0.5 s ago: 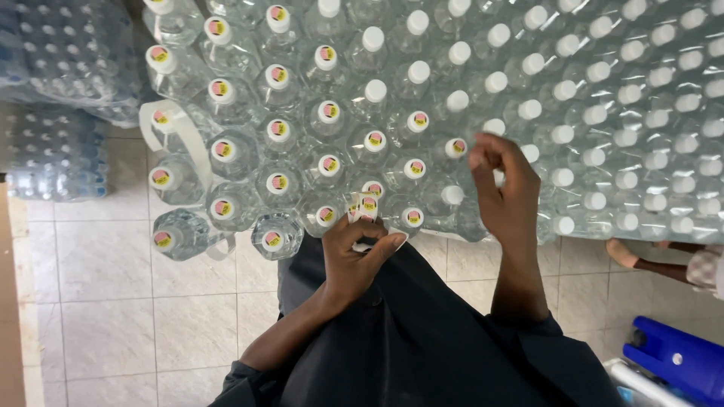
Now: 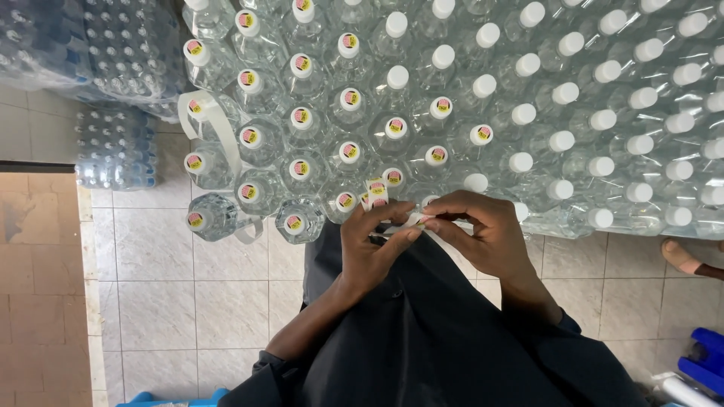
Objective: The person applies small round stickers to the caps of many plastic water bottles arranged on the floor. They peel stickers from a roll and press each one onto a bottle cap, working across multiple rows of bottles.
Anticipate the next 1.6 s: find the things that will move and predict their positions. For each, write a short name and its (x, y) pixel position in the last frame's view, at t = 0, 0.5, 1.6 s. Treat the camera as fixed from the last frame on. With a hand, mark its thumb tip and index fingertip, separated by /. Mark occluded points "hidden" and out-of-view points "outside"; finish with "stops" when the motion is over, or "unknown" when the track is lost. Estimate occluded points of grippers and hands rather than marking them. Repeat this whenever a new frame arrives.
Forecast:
small round pink and yellow sticker: (423, 223) (425, 185) hidden
left hand: (418, 228)/(407, 203) (416, 225)/(408, 221) (415, 238)/(408, 237)
right hand: (430, 224)/(426, 209) (432, 195)/(427, 190) (395, 69)/(403, 42)

